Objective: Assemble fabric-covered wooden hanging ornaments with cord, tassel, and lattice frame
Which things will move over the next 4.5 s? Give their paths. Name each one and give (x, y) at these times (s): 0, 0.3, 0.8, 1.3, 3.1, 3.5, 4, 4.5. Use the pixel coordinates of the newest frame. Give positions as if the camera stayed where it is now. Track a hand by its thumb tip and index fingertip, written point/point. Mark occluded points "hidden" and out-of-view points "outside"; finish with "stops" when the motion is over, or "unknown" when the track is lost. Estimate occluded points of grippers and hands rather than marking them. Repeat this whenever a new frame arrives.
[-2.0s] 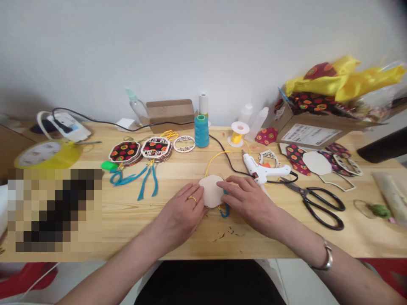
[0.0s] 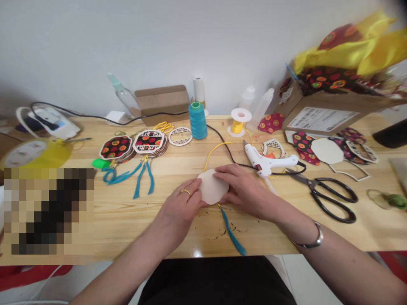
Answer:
wooden lattice frame: (361, 151) (361, 151) (361, 151) (361, 151) (361, 150) (364, 150) (368, 142) (214, 208)
left hand: (205, 200)/(202, 195) (210, 198)/(207, 186) (205, 194)/(207, 184) (208, 195)/(211, 186) (201, 195)/(211, 190) (201, 194)/(211, 189) (206, 196)/(213, 181) (205, 191)/(209, 201)
right hand: (223, 196)/(211, 177) (222, 195)/(211, 177) (221, 197)/(209, 182) (217, 194)/(210, 187) (362, 157)/(353, 156) (391, 152)/(378, 154) (384, 168)/(374, 153) (285, 227)/(257, 213)

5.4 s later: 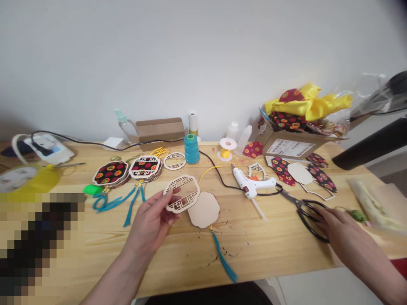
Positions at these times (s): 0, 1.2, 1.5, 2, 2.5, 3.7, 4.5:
wooden lattice frame: (182, 194) (177, 190) (170, 198) (174, 207) (180, 206) (187, 202) (220, 238)
white hot glue gun: (250, 186) (256, 175) (275, 164) (246, 178) (237, 195) (243, 183) (248, 186)
black scissors: (308, 211) (335, 211) stops
left hand: (176, 190)/(179, 188) (165, 190)/(168, 190) (156, 199)/(159, 202) (162, 206)/(169, 204) (168, 204)/(172, 204) (173, 200)/(183, 195) (207, 239)/(215, 221)
right hand: (320, 219)/(310, 207) (261, 182)/(253, 168) (260, 169)/(268, 161) (245, 185)/(238, 178) (239, 201)/(230, 196) (242, 188)/(234, 182) (247, 184)/(241, 179)

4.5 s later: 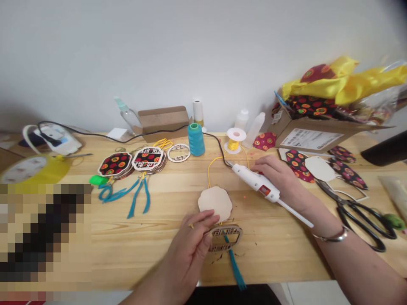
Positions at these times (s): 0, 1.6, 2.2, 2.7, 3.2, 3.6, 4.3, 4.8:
wooden lattice frame: (225, 237) hidden (210, 214) (207, 200) (194, 190) (187, 180) (183, 180) (182, 189)
white hot glue gun: (258, 183) (299, 164) (294, 169) (290, 174) stops
translucent squeeze glue bottle: (254, 130) (254, 130) (254, 130) (251, 131) (266, 163) (240, 200) (255, 218) (284, 209)
right hand: (257, 179)/(249, 174) (288, 163)/(284, 167) unknown

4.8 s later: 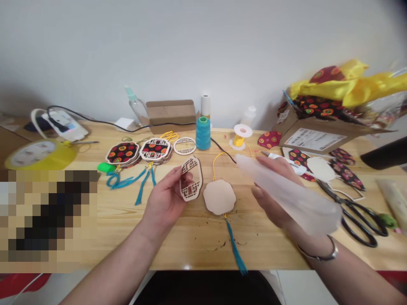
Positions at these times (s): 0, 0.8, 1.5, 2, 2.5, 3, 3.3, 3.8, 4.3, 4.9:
translucent squeeze glue bottle: (293, 197) (275, 186) (272, 187) (270, 187) (272, 187) stops
left hand: (182, 170)/(185, 168) (221, 214)/(221, 179) (220, 209)/(222, 175) (223, 214)/(227, 184) (214, 213)/(242, 197) (214, 211)/(242, 201) (216, 210)/(242, 202) (218, 212)/(242, 206) (223, 217)/(242, 206) (223, 212)/(220, 184)
right hand: (250, 187)/(255, 159) (245, 179)/(247, 165) (243, 183)/(245, 166) (242, 182)/(243, 165) stops

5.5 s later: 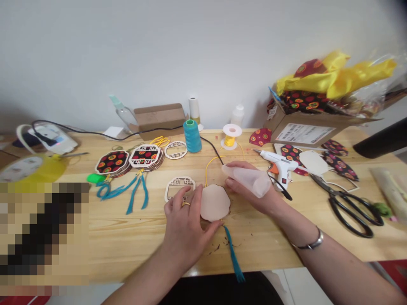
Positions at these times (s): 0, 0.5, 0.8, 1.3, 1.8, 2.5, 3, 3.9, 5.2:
translucent squeeze glue bottle: (249, 180) (248, 182) (262, 183) (253, 173) (230, 172) (220, 174) (232, 171) (254, 186) (219, 187)
left hand: (216, 216)/(203, 186) (217, 216)/(203, 185) (217, 215)/(203, 186) (216, 219)/(209, 202) (219, 226)/(215, 212) (219, 226)/(215, 214) (218, 225)/(216, 213) (219, 226)/(215, 213) (198, 229)/(206, 217)
right hand: (228, 182)/(227, 166) (227, 184)/(224, 170) (234, 180)/(235, 162) (230, 182)/(235, 167) (213, 184)/(217, 182) (206, 185)/(211, 185) (219, 179)/(223, 179) (237, 196)/(241, 198) (204, 198)/(209, 197)

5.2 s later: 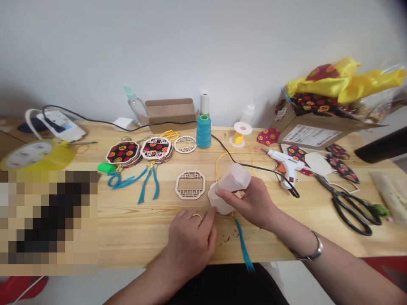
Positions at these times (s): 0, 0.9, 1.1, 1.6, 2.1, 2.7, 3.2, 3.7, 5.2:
translucent squeeze glue bottle: (233, 180) (244, 181) (251, 189) (242, 196) (245, 199) (263, 202) (278, 191) (251, 181) (237, 176)
left hand: (210, 219)/(217, 209) (204, 216)/(210, 204) (201, 205)/(206, 198) (208, 201)/(212, 200) (209, 202)/(210, 201) (209, 202)/(210, 201) (209, 202)/(211, 200) (209, 202)/(210, 202) (208, 202)/(208, 202)
right hand: (219, 190)/(223, 190) (227, 192)/(230, 193) (233, 198)/(235, 198) (227, 205)/(229, 201) (230, 208)/(232, 203) (245, 211)/(247, 209) (257, 197)/(262, 199) (236, 187)/(239, 186) (224, 182)/(229, 182)

